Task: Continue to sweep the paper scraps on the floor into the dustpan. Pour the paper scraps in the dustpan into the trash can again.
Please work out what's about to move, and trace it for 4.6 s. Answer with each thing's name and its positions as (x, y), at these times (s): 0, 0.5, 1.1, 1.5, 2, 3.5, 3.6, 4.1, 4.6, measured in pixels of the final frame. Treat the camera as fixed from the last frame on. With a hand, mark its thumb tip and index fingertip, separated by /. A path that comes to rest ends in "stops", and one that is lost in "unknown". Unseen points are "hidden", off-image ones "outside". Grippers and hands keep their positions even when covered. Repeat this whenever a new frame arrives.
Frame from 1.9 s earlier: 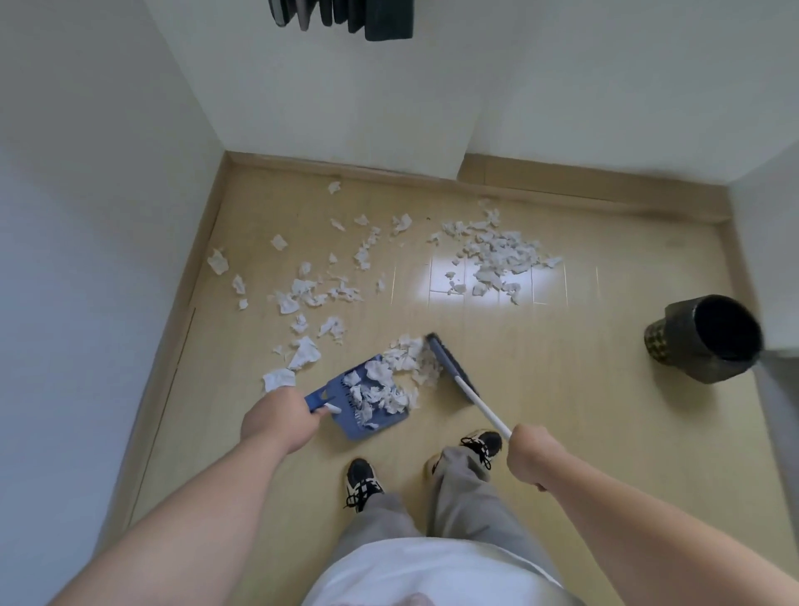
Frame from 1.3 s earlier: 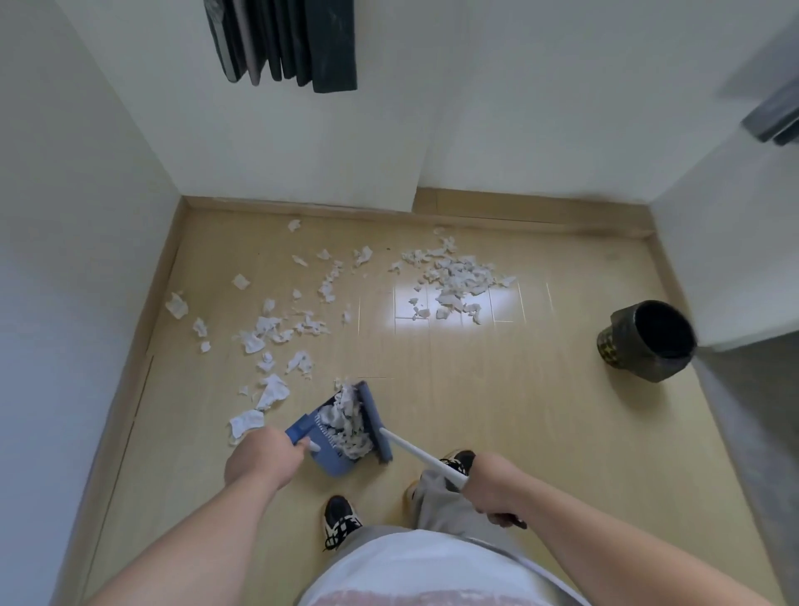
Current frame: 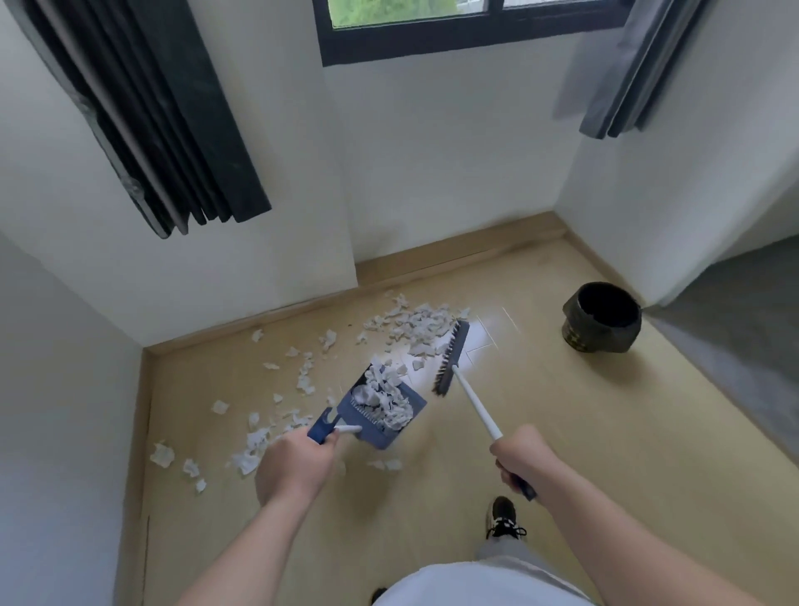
blue long-handled dustpan: (378, 410) (502, 336) (676, 291) (702, 258) (697, 210) (689, 197) stops
blue broom with white handle: (469, 391) (587, 330) (753, 286) (779, 264) (771, 229) (746, 235) stops
small heap of white paper scraps: (383, 396) (489, 329) (642, 289) (673, 266) (678, 231) (668, 225) (669, 226) (667, 226) (665, 236)
left hand: (334, 426)/(321, 458) (448, 327)/(433, 351) (615, 254)/(593, 268) (663, 215)/(637, 223) (674, 181)/(648, 183) (664, 193)/(645, 188) (658, 197)/(643, 191) (667, 194)/(650, 190) (667, 195)/(652, 191)
right hand: (508, 454)/(504, 462) (601, 403)/(598, 412) (764, 365)/(764, 374) (782, 329)/(780, 339) (770, 282)/(765, 287) (750, 274)/(741, 285) (750, 275)/(740, 286) (748, 280)/(739, 291) (749, 282)/(740, 293)

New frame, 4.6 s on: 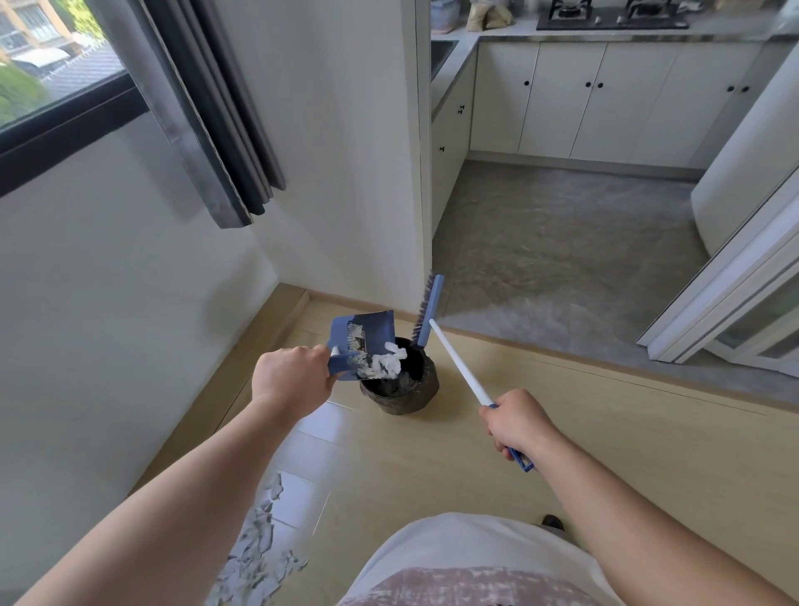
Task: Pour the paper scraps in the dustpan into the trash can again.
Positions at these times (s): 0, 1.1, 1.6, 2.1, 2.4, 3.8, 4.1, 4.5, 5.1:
blue long-handled dustpan: (360, 345) (364, 343) (370, 349) (365, 344) (365, 343) (371, 315) (370, 296) (356, 273) (355, 264)
blue broom with white handle: (449, 350) (442, 350) (451, 341) (458, 346) (458, 348) (453, 332) (454, 323) (467, 295) (439, 262)
small heap of white paper scraps: (377, 359) (373, 364) (399, 381) stops
left hand: (336, 361)/(315, 363) (340, 359)/(323, 359) (347, 371)/(333, 369) (340, 364)/(328, 361) (339, 367)/(328, 364) (327, 357)/(331, 352) (335, 326)/(326, 324) (311, 232)/(298, 243) (296, 246)/(291, 255)
right hand: (490, 411)/(492, 427) (481, 407)/(481, 422) (483, 398)/(485, 418) (489, 405)/(492, 422) (489, 405)/(491, 422) (481, 387)/(481, 402) (483, 373)/(484, 386) (503, 329)/(497, 325) (471, 267)/(467, 270)

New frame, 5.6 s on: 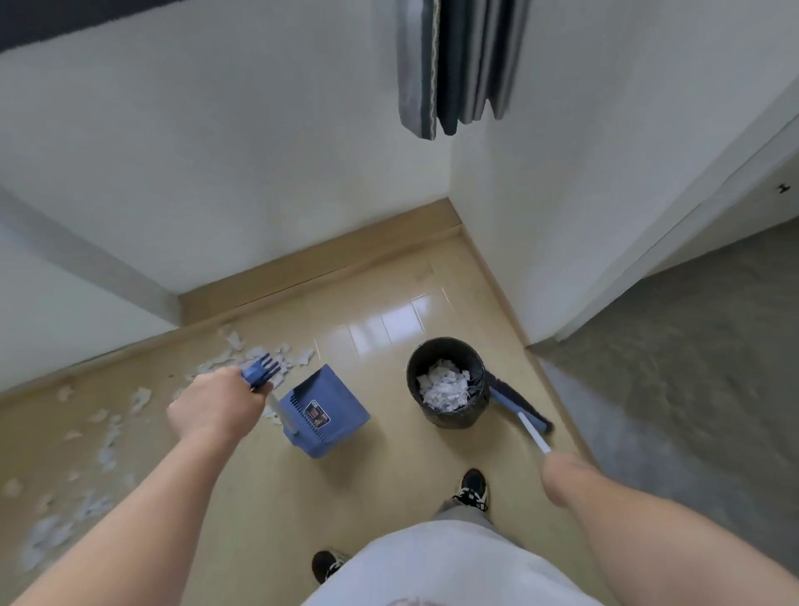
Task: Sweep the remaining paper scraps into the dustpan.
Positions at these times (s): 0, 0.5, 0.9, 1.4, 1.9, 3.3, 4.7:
blue long-handled dustpan: (321, 412) (163, 550) outside outside outside outside outside
blue broom with white handle: (529, 427) (315, 566) (163, 550) outside outside outside outside
left hand: (267, 376)/(242, 396) (92, 538)/(71, 566) outside outside outside outside outside
right hand: (546, 463)/(546, 458) (337, 580)/(323, 598) (198, 557)/(207, 559) (45, 562)/(27, 568) outside/(2, 593) outside outside

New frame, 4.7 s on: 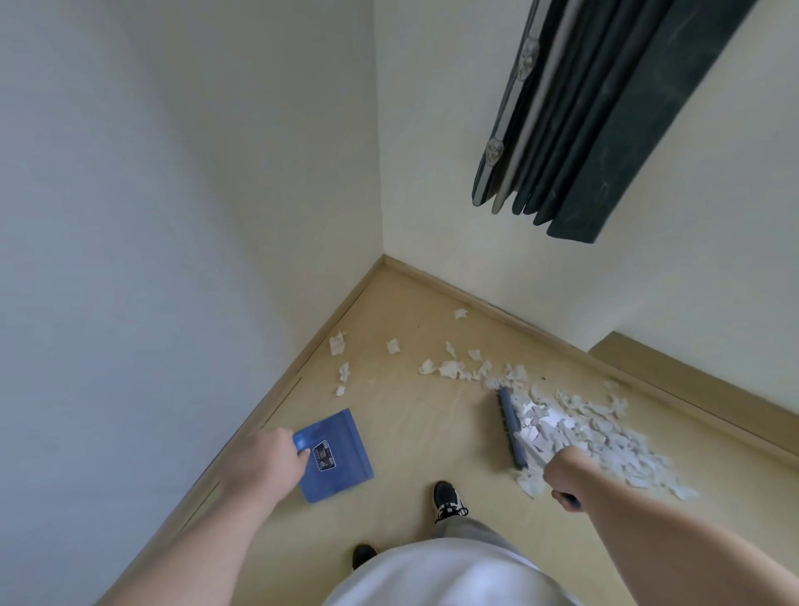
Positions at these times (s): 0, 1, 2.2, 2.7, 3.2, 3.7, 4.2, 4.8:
blue long-handled dustpan: (332, 455) (319, 346) (359, 288) (391, 269) (445, 231) (508, 239) (510, 259) (509, 258)
blue broom with white handle: (527, 445) (355, 317) (475, 324) (417, 248) (480, 245) (552, 322) (562, 323) (552, 291)
left hand: (300, 444)/(289, 455) (291, 326)/(279, 337) (347, 259)/(335, 261) (368, 238)/(354, 243) (425, 207)/(411, 212) (495, 216)/(482, 224) (512, 223)/(496, 220) (513, 236)/(496, 232)
right hand: (552, 476)/(552, 473) (386, 336)/(385, 340) (491, 356)/(492, 362) (434, 275)/(430, 276) (490, 269)/(492, 264) (564, 358)/(552, 359) (566, 356)/(560, 353) (548, 324)/(543, 322)

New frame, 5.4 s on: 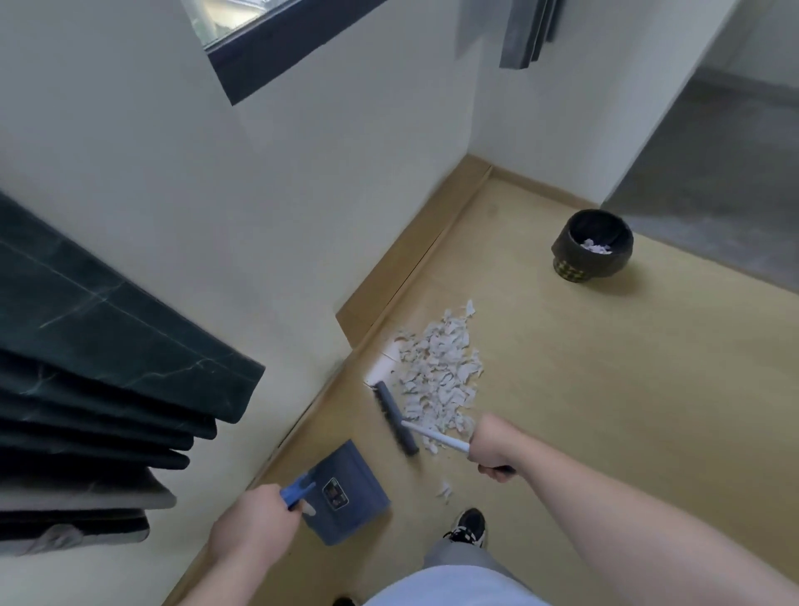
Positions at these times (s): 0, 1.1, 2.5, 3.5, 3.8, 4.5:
blue long-handled dustpan: (340, 492) (352, 508) (362, 421) (345, 419) (345, 420) (339, 435)
blue broom with white handle: (423, 431) (468, 440) (481, 466) (387, 436) (410, 418) (379, 470)
large heap of white paper scraps: (439, 372) (449, 372) (424, 364) (382, 342) (393, 348) (330, 424)
left hand: (294, 489)/(285, 513) (304, 490)/(292, 508) (314, 410)/(301, 421) (317, 399)/(301, 413) (314, 406)/(299, 418) (310, 407)/(293, 420)
right hand: (484, 459)/(479, 462) (535, 452)/(530, 451) (475, 522)/(479, 515) (415, 507)/(408, 511) (414, 484)/(415, 476) (421, 541)/(416, 553)

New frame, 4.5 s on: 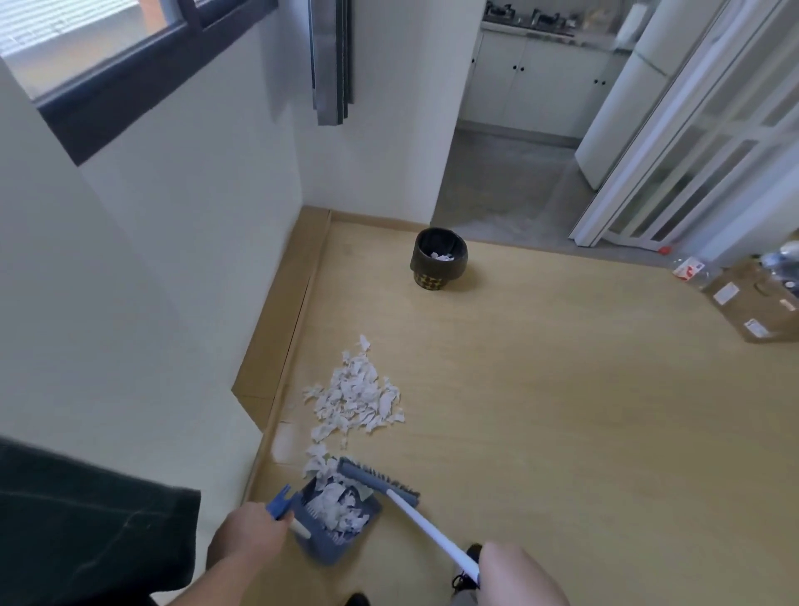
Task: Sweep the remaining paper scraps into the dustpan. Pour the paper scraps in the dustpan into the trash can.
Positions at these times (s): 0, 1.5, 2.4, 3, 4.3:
blue long-handled dustpan: (332, 516) (439, 438) (559, 255) (506, 161) (510, 137)
blue broom with white handle: (413, 515) (534, 459) (643, 278) (572, 174) (556, 144)
large heap of white paper scraps: (335, 502) (428, 433) (515, 269) (481, 190) (487, 169)
left hand: (287, 504)/(270, 532) (381, 439)/(367, 466) (500, 231)/(488, 250) (468, 141)/(456, 153) (495, 146)/(487, 141)
right hand: (484, 554)/(494, 564) (566, 537)/(572, 543) (640, 338)/(639, 335) (573, 223)/(572, 225) (573, 174)/(567, 180)

